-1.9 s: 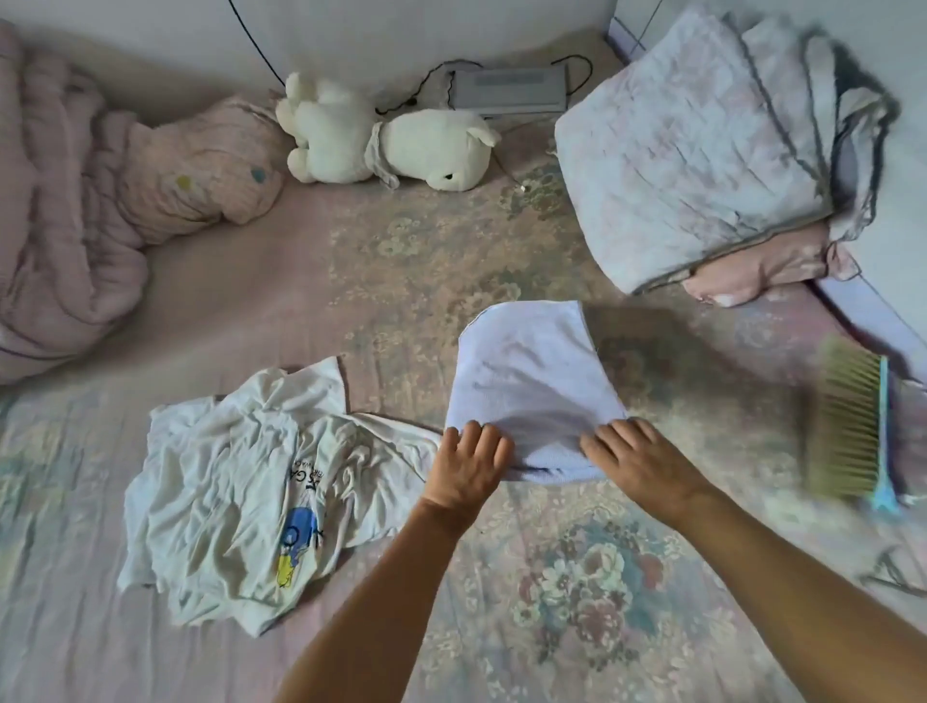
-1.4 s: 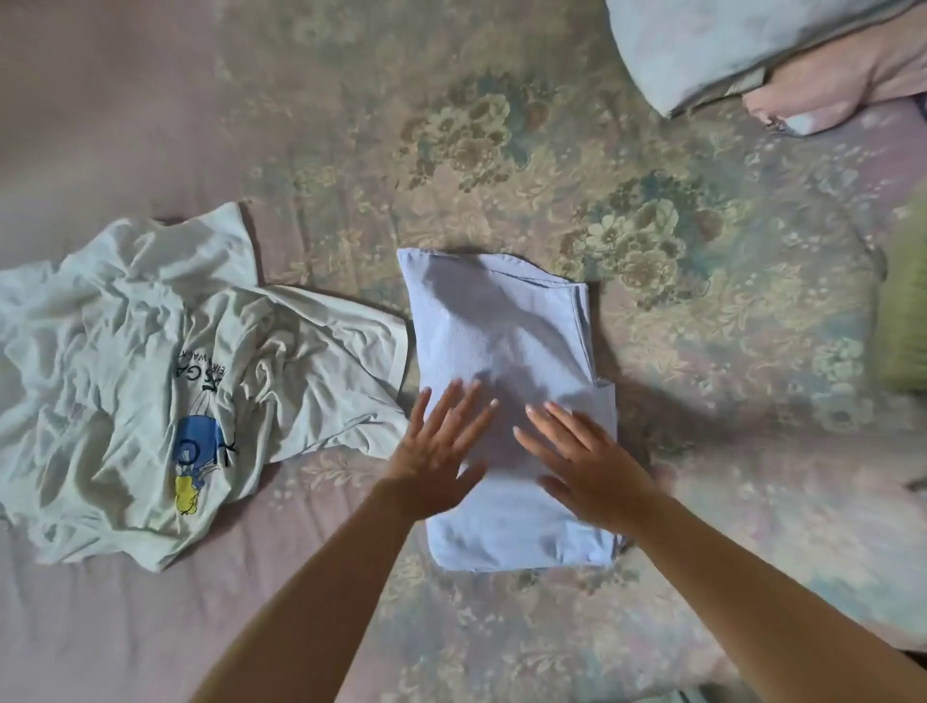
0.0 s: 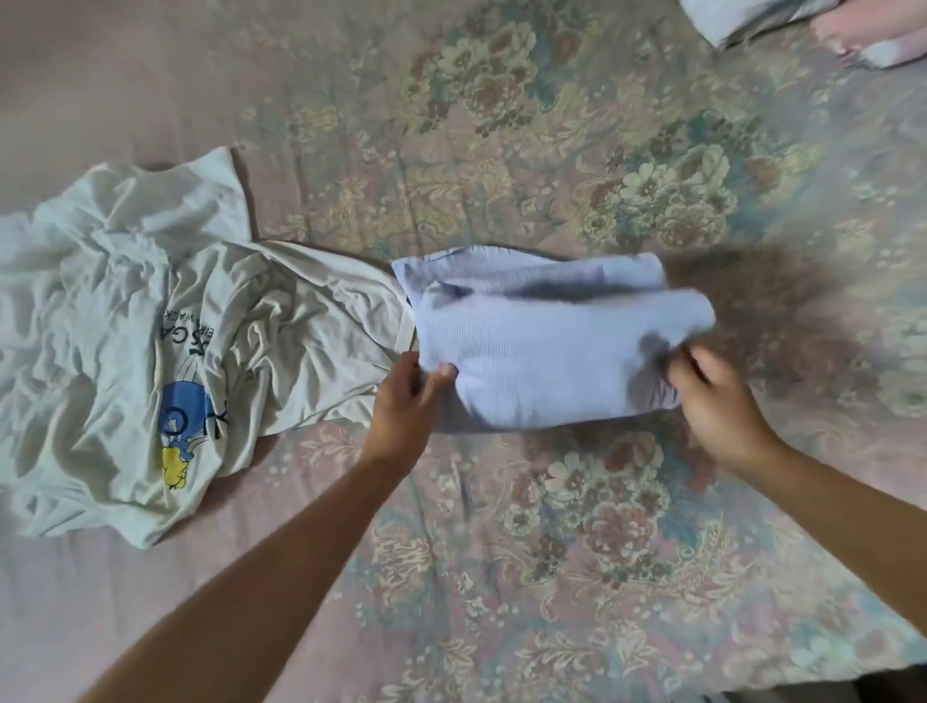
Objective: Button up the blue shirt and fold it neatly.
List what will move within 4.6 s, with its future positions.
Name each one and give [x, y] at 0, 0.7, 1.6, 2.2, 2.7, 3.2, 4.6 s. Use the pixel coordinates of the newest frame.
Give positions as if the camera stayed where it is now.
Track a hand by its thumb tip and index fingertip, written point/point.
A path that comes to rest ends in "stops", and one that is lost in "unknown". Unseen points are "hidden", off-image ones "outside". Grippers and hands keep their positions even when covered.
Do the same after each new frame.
light blue shirt: [550, 348] [525, 328] [518, 336] [515, 330] [515, 316] [232, 567] outside
left hand: [446, 361]/[439, 383] [421, 251]/[410, 245] [490, 317]/[478, 274] [487, 333]/[467, 282] [473, 378]/[491, 348] outside outside
right hand: [651, 346]/[653, 383] [603, 219]/[604, 248] [511, 313]/[527, 265] [543, 322]/[560, 279] [562, 374]/[531, 339] outside/[197, 685] outside

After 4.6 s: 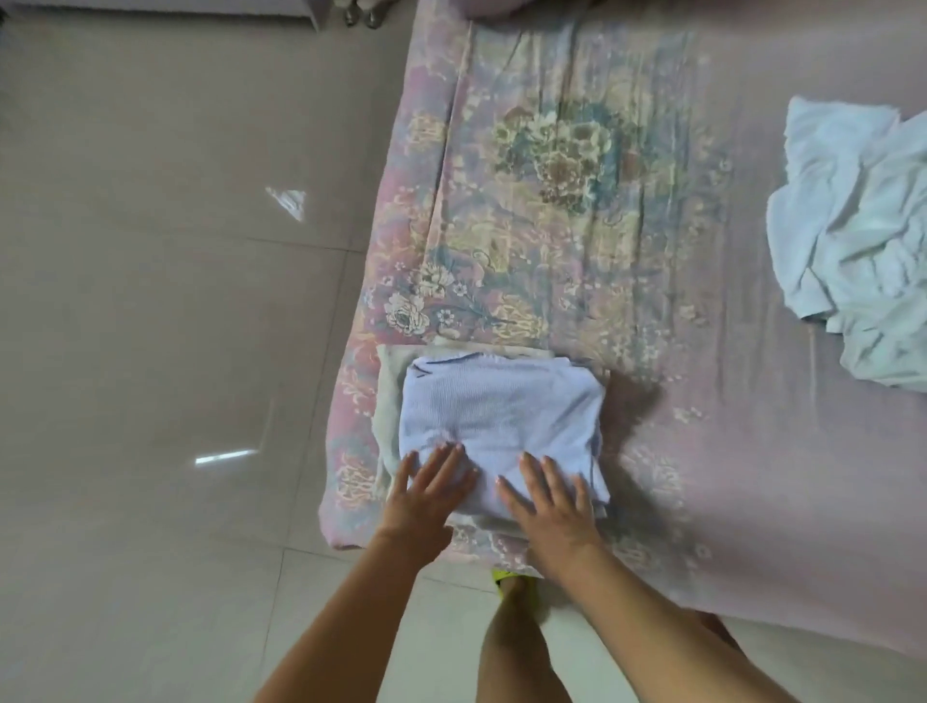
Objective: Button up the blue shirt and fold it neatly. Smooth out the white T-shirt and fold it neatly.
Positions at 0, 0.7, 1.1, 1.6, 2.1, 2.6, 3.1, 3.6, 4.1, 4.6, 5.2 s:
light blue shirt: [501, 432] [456, 436] [456, 436] [456, 436] [456, 436] hidden hidden hidden hidden hidden hidden
white ALICE T-shirt: [891, 304] [891, 304] [891, 304] outside outside hidden hidden hidden hidden hidden hidden
left hand: [435, 575]/[464, 491] [898, 449]/[858, 385] outside/[911, 365] [883, 448]/[860, 393] outside unknown
right hand: [522, 529]/[499, 461] outside outside outside outside unknown

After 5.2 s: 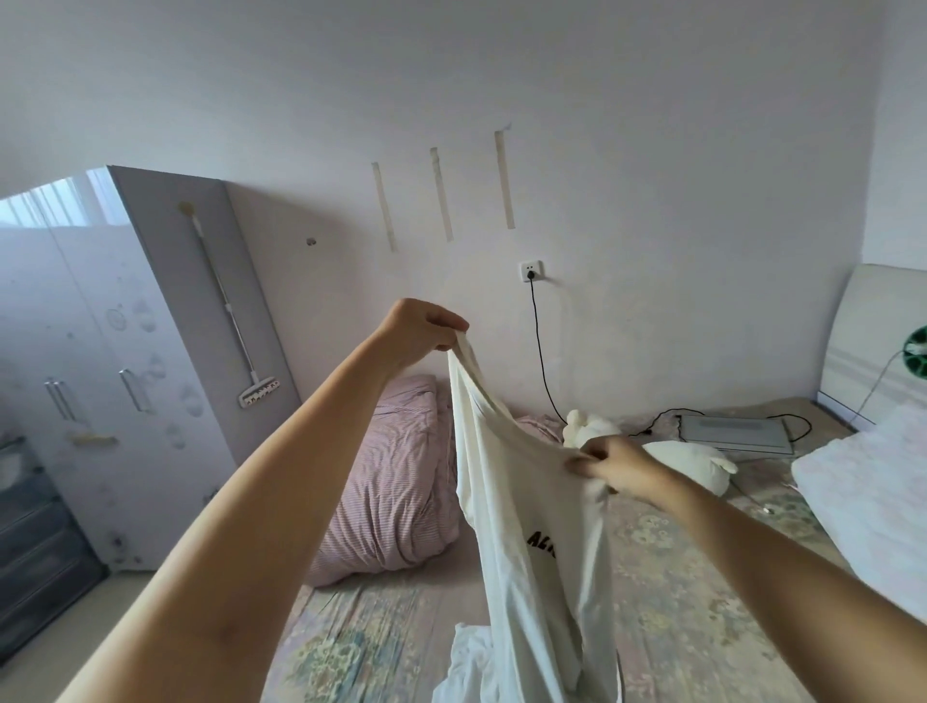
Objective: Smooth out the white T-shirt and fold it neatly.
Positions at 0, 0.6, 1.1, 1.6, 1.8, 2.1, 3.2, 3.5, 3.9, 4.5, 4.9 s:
white ALICE T-shirt: [539, 558] [574, 545] [573, 530] [613, 514] [627, 506] [672, 428] [717, 531] [764, 612] outside outside outside
left hand: [444, 345]/[458, 331] [424, 374]/[431, 380] [443, 380]/[440, 358] [460, 320]/[463, 325] [471, 289]/[465, 308] [504, 214]/[501, 230] [553, 326]/[532, 352] [555, 396]/[536, 410] [626, 540]/[601, 557] [690, 606]/[682, 611] [673, 649]/[670, 657]
right hand: [571, 459]/[586, 469] [641, 364]/[639, 366] [650, 357]/[643, 344] [671, 301]/[683, 310] [707, 279]/[704, 280] [773, 174]/[769, 175] [869, 302]/[855, 323] outside outside outside [845, 661]/[868, 673]

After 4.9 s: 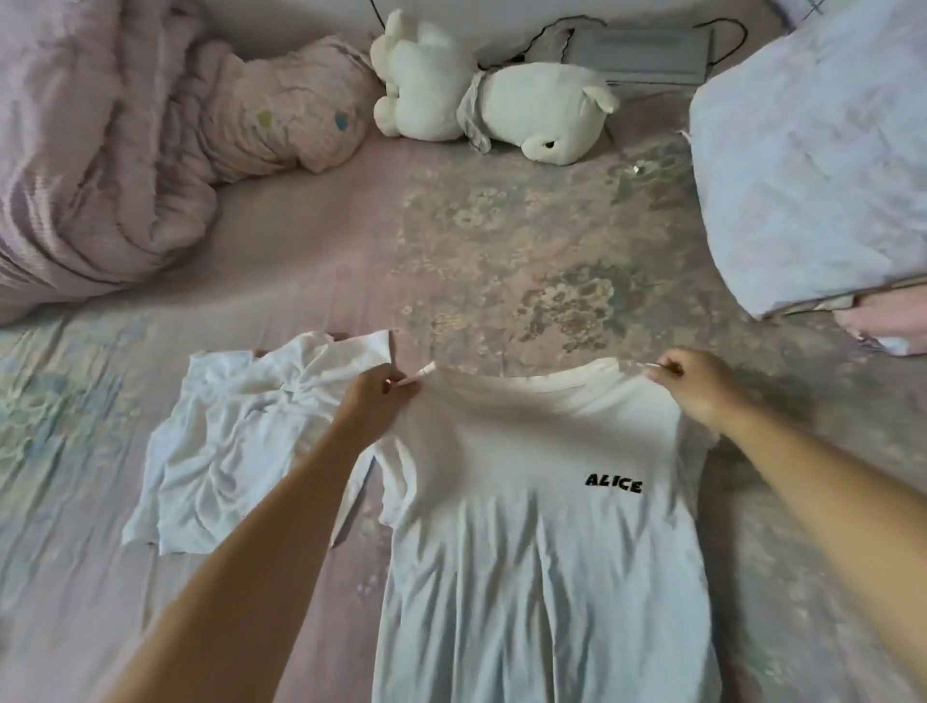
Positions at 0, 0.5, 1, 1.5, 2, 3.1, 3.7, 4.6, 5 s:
white ALICE T-shirt: [543, 565] [537, 507] [546, 509] [533, 543] [531, 562] [544, 595] [545, 605] [544, 617] [536, 624]
left hand: [416, 381]/[408, 393] [435, 347]/[425, 326] [505, 413]/[497, 379] outside/[482, 659] outside outside outside outside outside
right hand: [645, 369]/[667, 383] [609, 340]/[614, 329] [545, 399]/[555, 367] [619, 693]/[623, 635] outside outside outside outside outside

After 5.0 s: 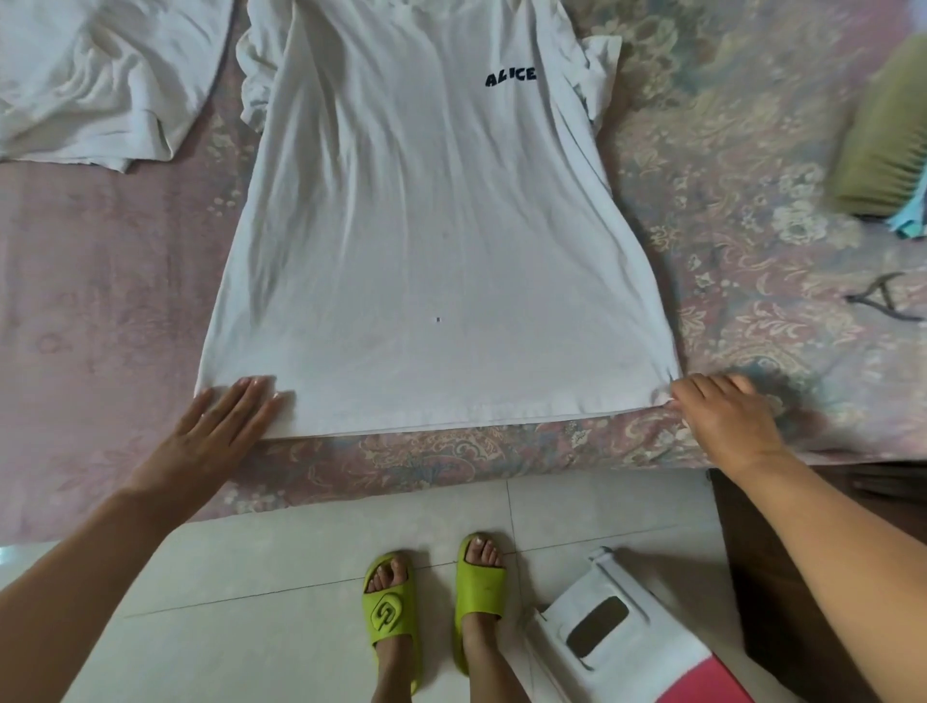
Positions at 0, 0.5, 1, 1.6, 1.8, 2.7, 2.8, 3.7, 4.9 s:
white ALICE T-shirt: [435, 210] [436, 213] [447, 219] [442, 213] [442, 213] [439, 212] [439, 204] [433, 181] [448, 203]
left hand: [205, 427]/[269, 387] [208, 448]/[257, 402] [404, 357]/[397, 309] [344, 390]/[339, 356] [267, 278]/[275, 268] [249, 76]/[257, 72] [244, 51]/[253, 44] [279, 31]/[289, 23] [314, 41]/[323, 39]
right hand: [685, 406]/[688, 397] [726, 448]/[695, 420] [467, 343]/[483, 293] [466, 350]/[479, 339] [351, 312]/[367, 288] [317, 175]/[331, 159] [322, 161]/[335, 146] [290, 33]/[294, 51] [349, 68]/[361, 74]

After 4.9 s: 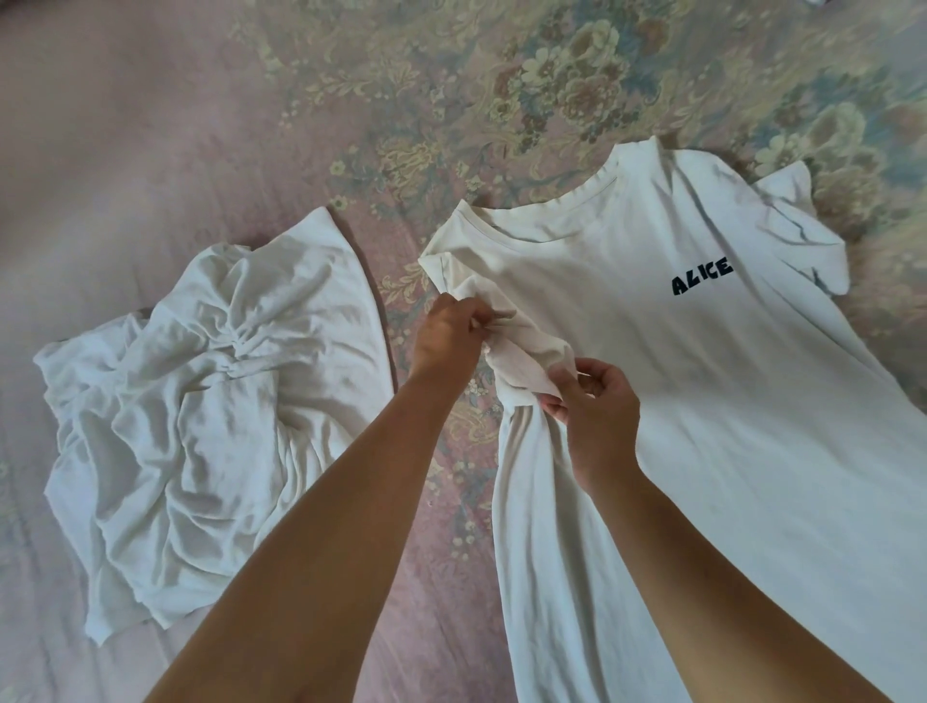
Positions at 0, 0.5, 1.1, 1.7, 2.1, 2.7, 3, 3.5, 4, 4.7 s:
white ALICE T-shirt: [681, 442] [685, 456] [633, 463] [631, 427] [631, 422] [614, 415] [637, 407] [643, 469] [657, 481] [650, 488]
left hand: [480, 326]/[483, 315] [322, 327]/[315, 331] [275, 388]/[275, 417] [392, 281]/[377, 286] [361, 253]/[354, 250] [420, 308]/[415, 269] [432, 363]/[425, 315] [452, 525]/[448, 470] [382, 462]/[377, 439] [405, 472]/[421, 416]
right hand: [552, 368]/[562, 364] [442, 436]/[433, 423] [349, 502]/[350, 488] [463, 215]/[480, 219] [455, 186]/[456, 190] [447, 205]/[457, 176] [441, 299]/[448, 261] [507, 661]/[530, 644] [569, 696]/[583, 672] outside

